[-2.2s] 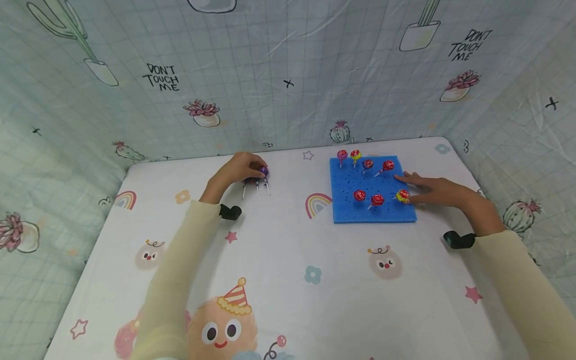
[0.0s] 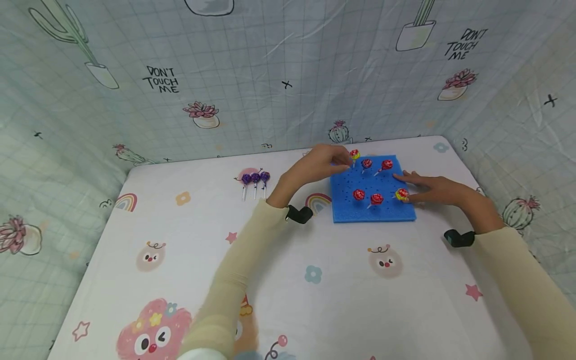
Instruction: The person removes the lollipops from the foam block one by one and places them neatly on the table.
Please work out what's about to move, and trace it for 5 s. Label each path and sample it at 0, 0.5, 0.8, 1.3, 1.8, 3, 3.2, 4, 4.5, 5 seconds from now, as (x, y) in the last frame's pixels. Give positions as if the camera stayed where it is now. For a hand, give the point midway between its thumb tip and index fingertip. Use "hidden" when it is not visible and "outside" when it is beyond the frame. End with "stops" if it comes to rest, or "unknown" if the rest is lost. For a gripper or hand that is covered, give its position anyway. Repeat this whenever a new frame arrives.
purple lollipop: (366, 164) (366, 164) (366, 164) (367, 162) (368, 159) (325, 154) (315, 154) (287, 157) (278, 156) (275, 159)
left hand: (349, 166) (368, 160) (371, 163) (369, 167) (369, 166) (326, 157) (316, 158) (287, 158) (277, 159) (274, 160)

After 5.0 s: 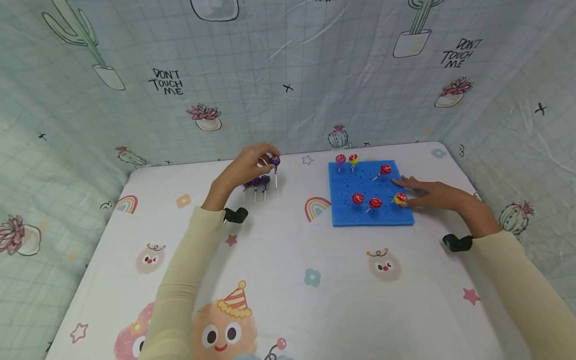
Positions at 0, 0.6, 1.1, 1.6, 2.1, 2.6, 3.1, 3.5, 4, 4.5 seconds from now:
purple lollipop: (275, 161) (275, 164) (277, 168) (277, 174) (274, 177) stops
left hand: (274, 162) (275, 164) (276, 168) (276, 172) (273, 177) (275, 178) (275, 177) (284, 166) (316, 159) (338, 156)

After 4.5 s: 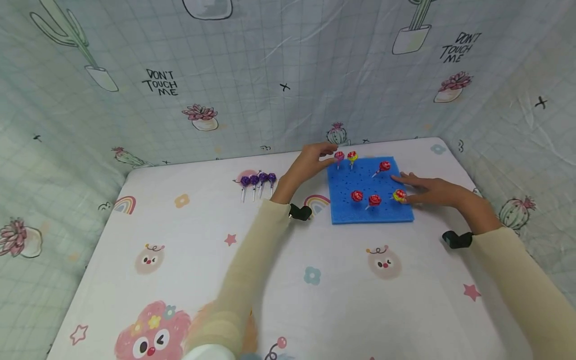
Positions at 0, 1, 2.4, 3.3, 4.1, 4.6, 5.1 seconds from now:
pink lollipop: (338, 156) (342, 155) (328, 146) (297, 148) (275, 161) (279, 168) (277, 170)
left hand: (337, 155) (345, 157) (329, 140) (296, 144) (276, 161) (279, 168) (278, 170)

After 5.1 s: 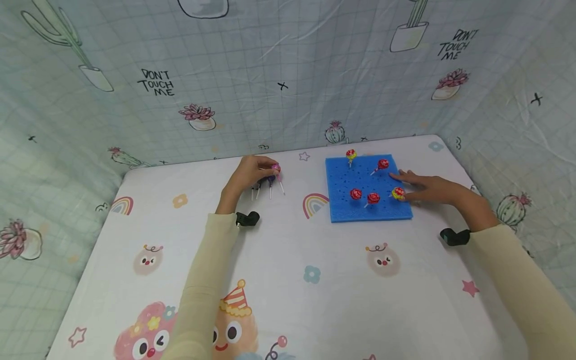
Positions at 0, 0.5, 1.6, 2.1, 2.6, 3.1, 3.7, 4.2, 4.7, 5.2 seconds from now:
red lollipop: (356, 194) (356, 194) (356, 194) (356, 194) (356, 194) (356, 194) (356, 194) (356, 194) (356, 194) (351, 182)
left hand: (276, 169) (278, 172) (280, 175) (285, 167) (320, 177) (339, 187) (345, 193) (353, 195) (357, 197) (352, 184)

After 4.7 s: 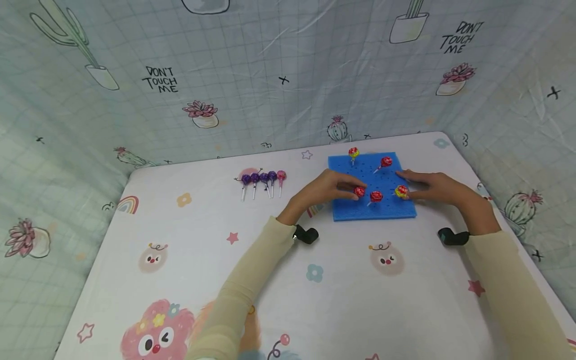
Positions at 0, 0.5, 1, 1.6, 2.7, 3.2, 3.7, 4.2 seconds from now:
red lollipop: (359, 191) (354, 179) (336, 179) (310, 175) (260, 187) (249, 192) (236, 197) (232, 200)
left hand: (360, 194) (355, 180) (336, 178) (311, 176) (259, 187) (248, 193) (234, 198) (231, 201)

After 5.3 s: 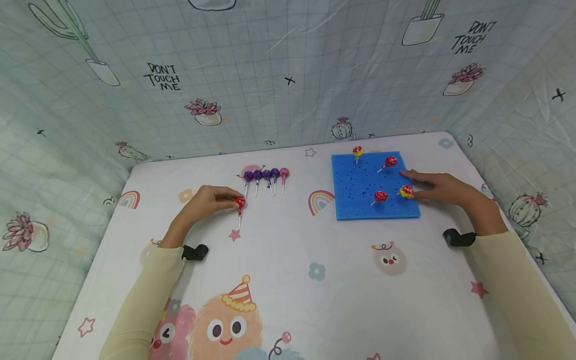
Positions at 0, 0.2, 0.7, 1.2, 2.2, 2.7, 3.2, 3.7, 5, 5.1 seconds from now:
red lollipop: (380, 196) (380, 196) (380, 196) (380, 196) (380, 196) (380, 196) (380, 196) (381, 194) (378, 185) (378, 182)
left hand: (237, 202) (238, 203) (240, 204) (241, 204) (286, 185) (344, 185) (375, 190) (380, 194) (381, 185) (380, 182)

